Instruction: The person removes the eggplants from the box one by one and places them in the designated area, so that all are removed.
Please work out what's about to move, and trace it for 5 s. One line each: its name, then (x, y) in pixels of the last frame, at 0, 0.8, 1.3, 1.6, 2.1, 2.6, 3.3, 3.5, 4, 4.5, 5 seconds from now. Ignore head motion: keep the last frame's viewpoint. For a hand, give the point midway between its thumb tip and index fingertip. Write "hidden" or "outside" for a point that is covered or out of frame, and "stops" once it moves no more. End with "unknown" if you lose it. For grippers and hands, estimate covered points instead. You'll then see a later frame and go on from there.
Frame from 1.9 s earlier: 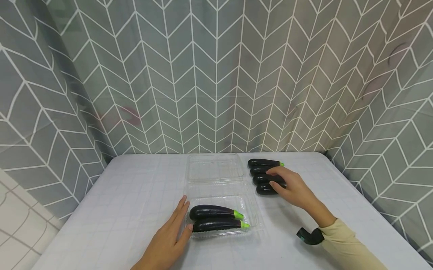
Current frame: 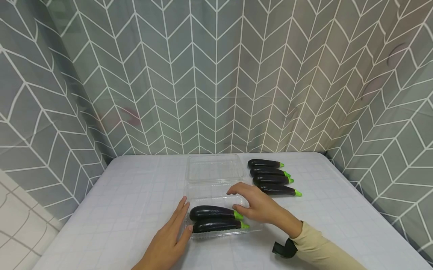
dark purple eggplant with green stem: (216, 213) (216, 213) (216, 212) (216, 210) (216, 209) (216, 208) (217, 204) (218, 203) (223, 198) (230, 195) (236, 193)
right hand: (229, 202) (221, 212) (220, 212) (220, 211) (220, 209) (220, 208) (222, 205) (223, 204) (228, 200) (236, 197) (243, 195)

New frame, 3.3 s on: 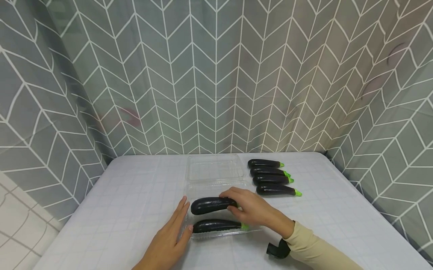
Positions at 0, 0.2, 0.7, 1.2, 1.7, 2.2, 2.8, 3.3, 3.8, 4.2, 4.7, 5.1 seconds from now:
dark purple eggplant with green stem: (217, 204) (219, 203) (223, 198) (230, 195) (236, 193) (243, 191) (253, 189) (259, 188) (265, 189) (269, 188) (275, 188) (278, 191)
right hand: (222, 205) (223, 204) (228, 200) (236, 197) (243, 195) (250, 193) (259, 192) (266, 191) (271, 191) (275, 191) (281, 191) (285, 193)

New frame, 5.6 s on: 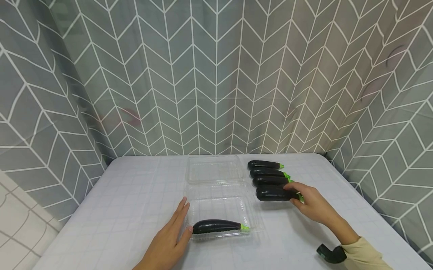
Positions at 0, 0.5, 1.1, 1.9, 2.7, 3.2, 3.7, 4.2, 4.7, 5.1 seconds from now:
right hand: (288, 196) (290, 199) (290, 202) (285, 199) (263, 189) (247, 196) (237, 205) (227, 214) (219, 219) (215, 223)

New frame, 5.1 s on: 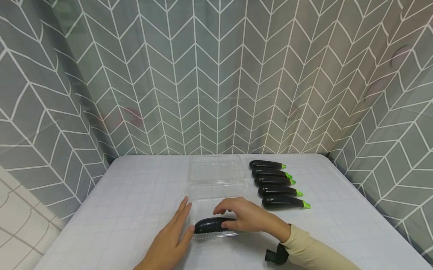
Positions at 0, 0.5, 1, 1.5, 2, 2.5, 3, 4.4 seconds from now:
dark purple eggplant with green stem: (221, 224) (220, 220) (220, 216) (223, 213) (225, 209) (228, 206) (233, 205) (249, 203)
right hand: (216, 223) (216, 224) (216, 219) (218, 215) (221, 211) (224, 209) (229, 207) (246, 205)

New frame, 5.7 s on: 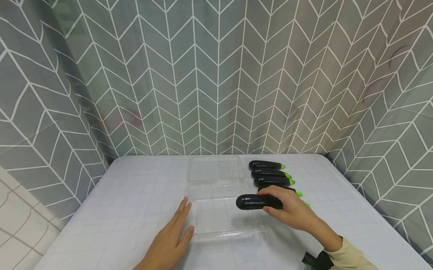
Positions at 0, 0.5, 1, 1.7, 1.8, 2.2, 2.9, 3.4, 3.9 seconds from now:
dark purple eggplant with green stem: (264, 202) (271, 201) (280, 201) (285, 204) (286, 205) (288, 208) (289, 211) stops
right hand: (261, 204) (268, 203) (278, 203) (283, 207) (284, 208) (286, 210) (287, 214) stops

